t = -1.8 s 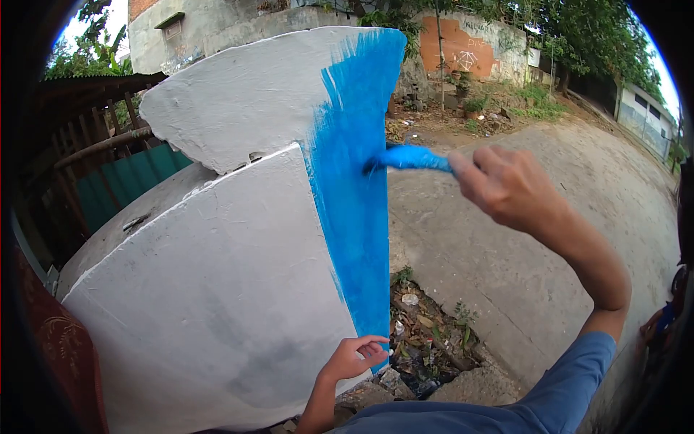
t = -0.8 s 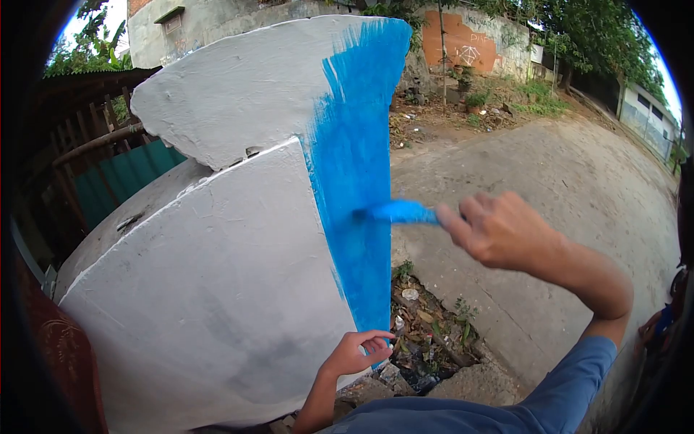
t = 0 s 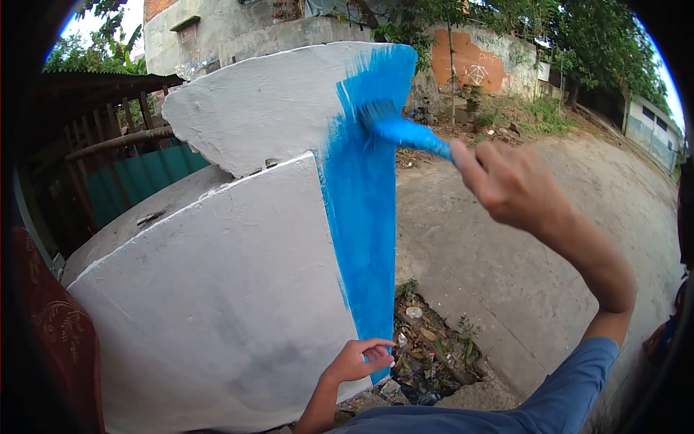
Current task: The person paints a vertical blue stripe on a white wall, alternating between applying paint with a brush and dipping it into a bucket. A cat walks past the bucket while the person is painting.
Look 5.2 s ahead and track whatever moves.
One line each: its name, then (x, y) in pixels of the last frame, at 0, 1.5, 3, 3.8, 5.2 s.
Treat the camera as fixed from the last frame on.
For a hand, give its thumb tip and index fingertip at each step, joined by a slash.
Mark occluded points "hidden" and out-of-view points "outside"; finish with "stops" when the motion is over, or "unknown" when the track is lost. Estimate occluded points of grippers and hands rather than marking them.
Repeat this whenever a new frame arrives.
blue paintbrush: (410, 132) (410, 171) (394, 154) (407, 136) (381, 230)
right hand: (475, 160)/(470, 144) (476, 175)/(475, 162) (453, 156)/(458, 153) (465, 157)/(470, 152) (443, 244)/(441, 230)

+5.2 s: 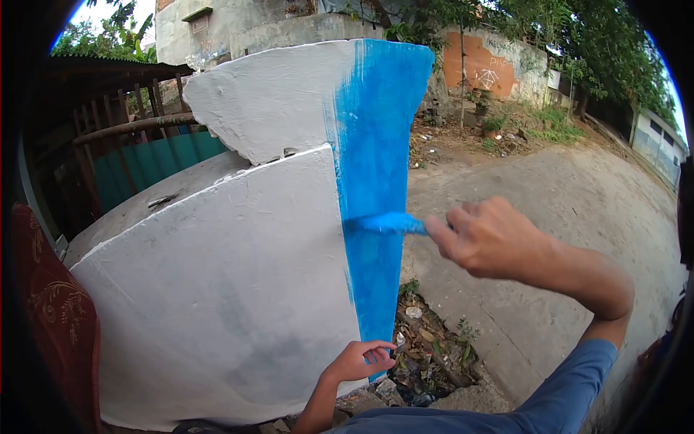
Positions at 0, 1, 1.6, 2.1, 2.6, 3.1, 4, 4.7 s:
blue paintbrush: (395, 224) (383, 204) (386, 204) (406, 79) (404, 229) (406, 244) (405, 224) (408, 215)
right hand: (454, 240)/(452, 226) (449, 244)/(436, 215) (443, 223)/(442, 210) (463, 124)/(453, 95) (458, 269)/(446, 238) (449, 253)/(451, 241) (459, 254)/(449, 227) (455, 223)/(452, 204)

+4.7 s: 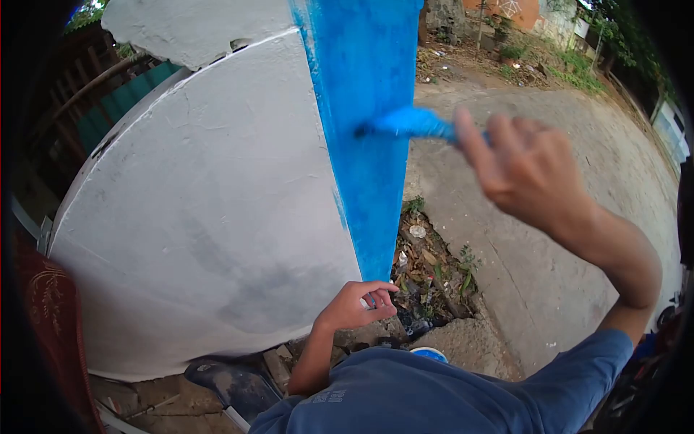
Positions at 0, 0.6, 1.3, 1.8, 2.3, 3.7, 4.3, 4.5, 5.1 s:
blue paintbrush: (414, 124) (398, 155) (380, 240) (392, 145) (385, 240) (400, 171) (384, 282) (382, 268) (395, 207)
left hand: (395, 311)/(398, 290) (389, 327)/(397, 304) (377, 338)/(386, 316) (380, 338)/(389, 316) (374, 335)/(381, 315) (372, 338)/(384, 317) (373, 340)/(378, 321) (374, 341)/(381, 321) (380, 342)/(392, 319)
right hand: (482, 144)/(480, 117) (414, 206)/(415, 209) (391, 258)/(387, 271) (419, 208)/(400, 227) (393, 270)/(386, 273) (419, 215)/(406, 217) (391, 294)/(391, 300) (389, 281)/(389, 292) (416, 253)/(405, 253)

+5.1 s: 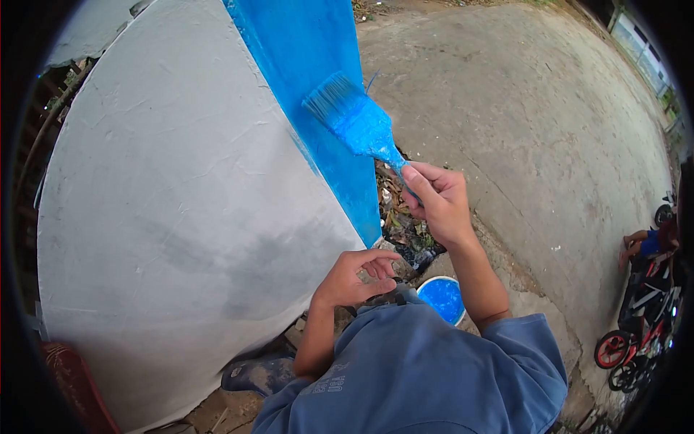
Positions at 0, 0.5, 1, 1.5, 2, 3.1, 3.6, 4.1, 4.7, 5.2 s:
blue paintbrush: (365, 130) (370, 212) (366, 178) hidden (336, 48) outside hidden hidden outside hidden
left hand: (395, 286)/(399, 257) (383, 289)/(385, 263) (375, 287)/(380, 262) (365, 284)/(368, 258) (359, 269)/(364, 247) (379, 256)/(383, 228) (382, 247)/(385, 222) (394, 251)/(395, 223) (393, 263)/(397, 238) (395, 268)/(395, 244)
right hand: (404, 174)/(392, 178) (384, 232)/(381, 237) (392, 196)/(388, 209) unknown

